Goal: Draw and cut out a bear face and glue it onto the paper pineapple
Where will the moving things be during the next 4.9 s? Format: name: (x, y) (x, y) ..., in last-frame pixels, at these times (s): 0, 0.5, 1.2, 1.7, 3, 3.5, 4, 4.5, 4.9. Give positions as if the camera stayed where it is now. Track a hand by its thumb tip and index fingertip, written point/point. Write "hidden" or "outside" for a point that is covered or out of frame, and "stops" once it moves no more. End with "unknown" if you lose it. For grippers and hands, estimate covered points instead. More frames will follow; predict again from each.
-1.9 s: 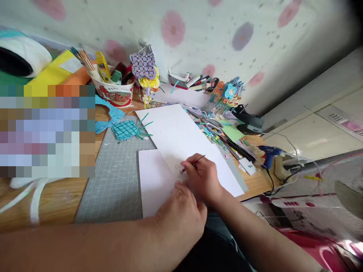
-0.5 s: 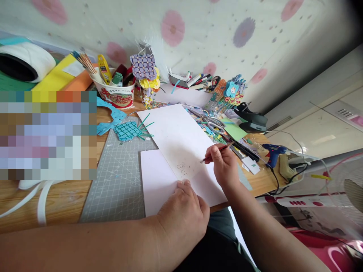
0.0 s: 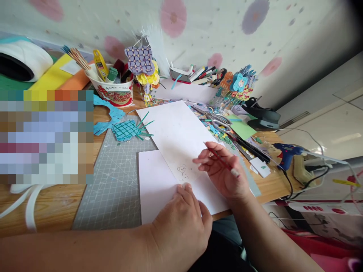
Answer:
red and black pencil with eraser: (221, 159) (210, 175) (208, 179) stops
right hand: (229, 156)/(206, 146) (196, 169)/(194, 173) (193, 175)/(203, 181) (191, 177)/(199, 182) (193, 174)/(201, 181) (193, 174)/(200, 180) (193, 176)/(201, 182) stops

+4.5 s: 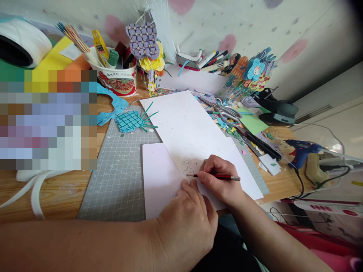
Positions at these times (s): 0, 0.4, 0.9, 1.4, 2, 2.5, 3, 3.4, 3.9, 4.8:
red and black pencil with eraser: (214, 177) (214, 177) (217, 170) (216, 169) (215, 170) (217, 169) (217, 170) (219, 171) stops
right hand: (198, 173)/(208, 178) (199, 173)/(209, 179) (203, 163)/(210, 170) (202, 163)/(209, 171) (202, 163)/(209, 170) (203, 163)/(209, 170) (205, 164)/(211, 171) stops

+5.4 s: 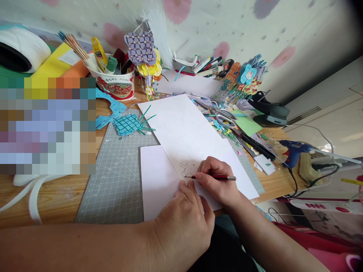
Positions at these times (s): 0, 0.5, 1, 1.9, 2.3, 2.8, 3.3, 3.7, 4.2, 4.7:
red and black pencil with eraser: (210, 178) (211, 177) (217, 172) (217, 154) (211, 165) (204, 167) (202, 164) (203, 162) (204, 161) (204, 168)
right hand: (196, 174)/(205, 180) (197, 173)/(207, 179) (203, 168)/(210, 175) (208, 161)/(215, 141) (204, 159)/(199, 164) (197, 160)/(195, 169) (196, 157)/(195, 167) (195, 155)/(195, 166) (195, 158)/(194, 170) (194, 163)/(193, 173)

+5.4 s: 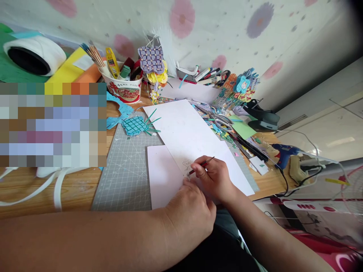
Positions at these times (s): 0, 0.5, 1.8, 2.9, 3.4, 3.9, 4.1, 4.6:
red and black pencil with eraser: (201, 166) (199, 162) (196, 164) (202, 161) (211, 155) (219, 152) (216, 151) (218, 166)
right hand: (190, 162)/(190, 172) (191, 159)/(191, 169) (191, 158)/(191, 169) (192, 161)/(193, 167) (200, 155)/(202, 159) (230, 146)/(210, 142) (205, 155)/(209, 149) (208, 164)/(197, 157)

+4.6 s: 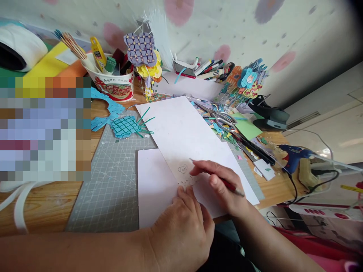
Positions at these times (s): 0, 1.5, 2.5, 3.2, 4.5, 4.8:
red and black pencil with eraser: (217, 178) (210, 169) (205, 168) (209, 168) stops
right hand: (205, 175)/(193, 166) (199, 165)/(205, 171) (193, 165)/(199, 170) (199, 164)/(203, 170) (197, 167)/(204, 174) (198, 164)/(205, 171)

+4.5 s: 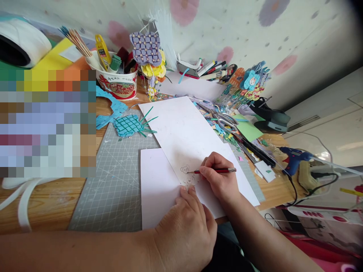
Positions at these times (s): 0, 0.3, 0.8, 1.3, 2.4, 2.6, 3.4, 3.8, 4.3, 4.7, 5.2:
right hand: (201, 168)/(207, 174) (202, 165)/(208, 171) (203, 163)/(207, 169) (200, 162)/(204, 168) (202, 161)/(206, 167) (202, 163)/(207, 168) (196, 165)/(201, 170) (194, 165)/(200, 171) (196, 166)/(202, 172) (197, 166)/(204, 172) (193, 168)/(200, 173)

